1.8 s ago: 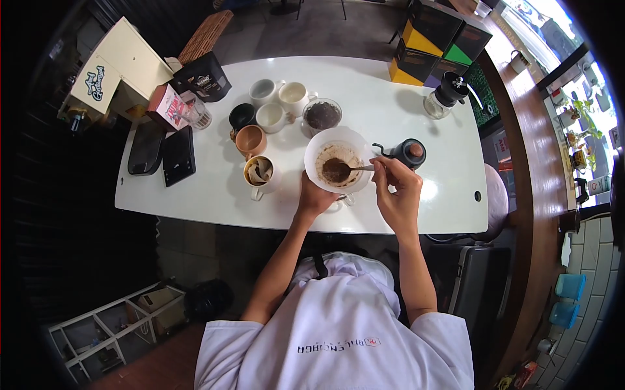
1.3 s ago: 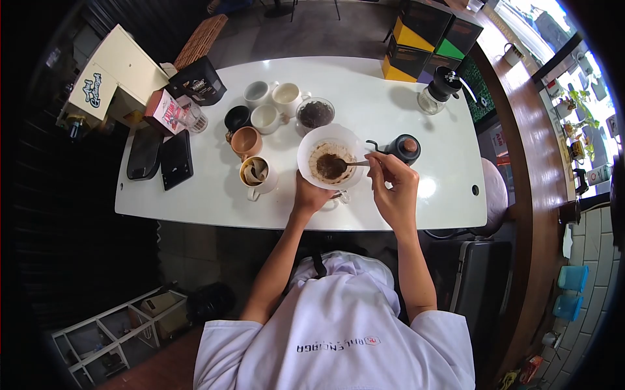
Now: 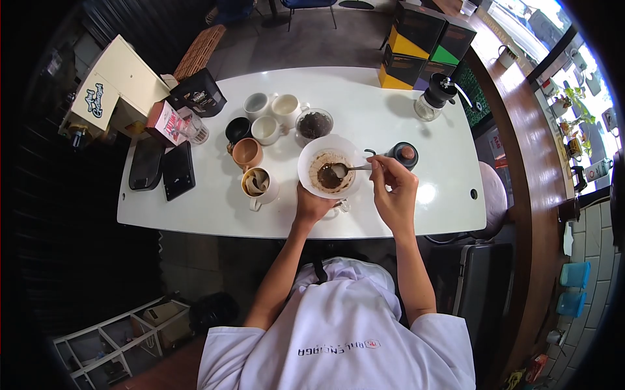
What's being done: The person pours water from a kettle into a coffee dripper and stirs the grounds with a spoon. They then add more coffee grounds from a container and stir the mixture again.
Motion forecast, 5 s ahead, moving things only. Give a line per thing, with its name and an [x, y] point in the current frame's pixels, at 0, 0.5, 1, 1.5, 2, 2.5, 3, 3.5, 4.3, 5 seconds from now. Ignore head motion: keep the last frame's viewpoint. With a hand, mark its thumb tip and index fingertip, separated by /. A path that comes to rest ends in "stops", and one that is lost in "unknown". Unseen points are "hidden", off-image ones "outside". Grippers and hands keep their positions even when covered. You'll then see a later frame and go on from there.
right hand: [374, 164]/[371, 161] [368, 165]/[365, 162] [363, 167]/[360, 165] stops

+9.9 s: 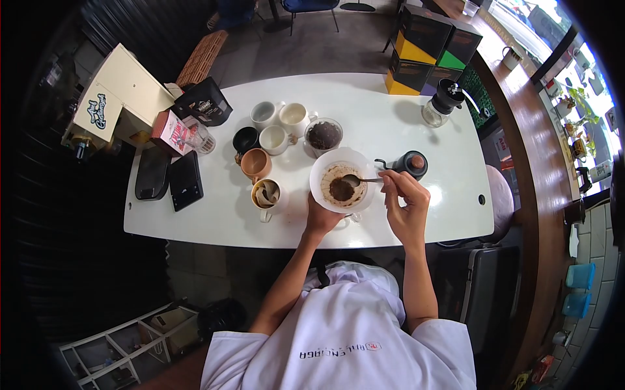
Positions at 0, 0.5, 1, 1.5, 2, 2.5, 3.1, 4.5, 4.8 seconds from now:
metal spoon: [364, 180] [362, 186] [361, 187] [359, 188] [356, 187] [355, 189] [361, 183] [358, 185] [361, 180]
right hand: [383, 180]/[381, 173] [382, 183]/[378, 180] [380, 181]/[375, 179] [375, 186]/[373, 179] [375, 187]/[371, 179] [372, 189]/[369, 181] [382, 185]/[378, 177] [373, 184]/[369, 176] [379, 179]/[377, 171]

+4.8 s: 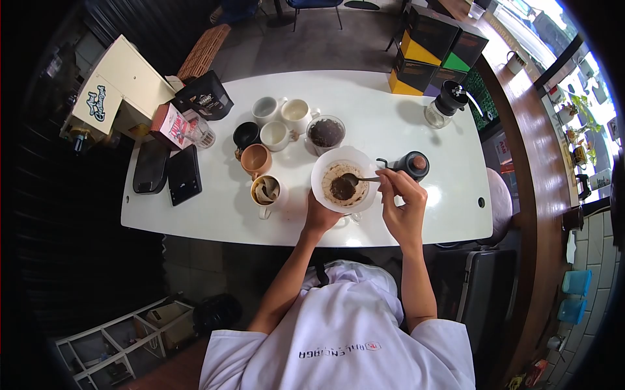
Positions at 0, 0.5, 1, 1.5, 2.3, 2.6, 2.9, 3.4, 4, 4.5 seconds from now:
metal spoon: [363, 179] [364, 178] [365, 179] [362, 181] [360, 186] [359, 187] [359, 187] [365, 188] [361, 181] [356, 200]
right hand: [382, 179]/[380, 171] [386, 178]/[382, 172] [385, 180]/[382, 171] [383, 179]/[379, 173] [378, 183]/[377, 178] [379, 183]/[378, 178] [379, 182]/[378, 180] [384, 180]/[377, 184] [386, 190]/[379, 182] [384, 220]/[369, 207]

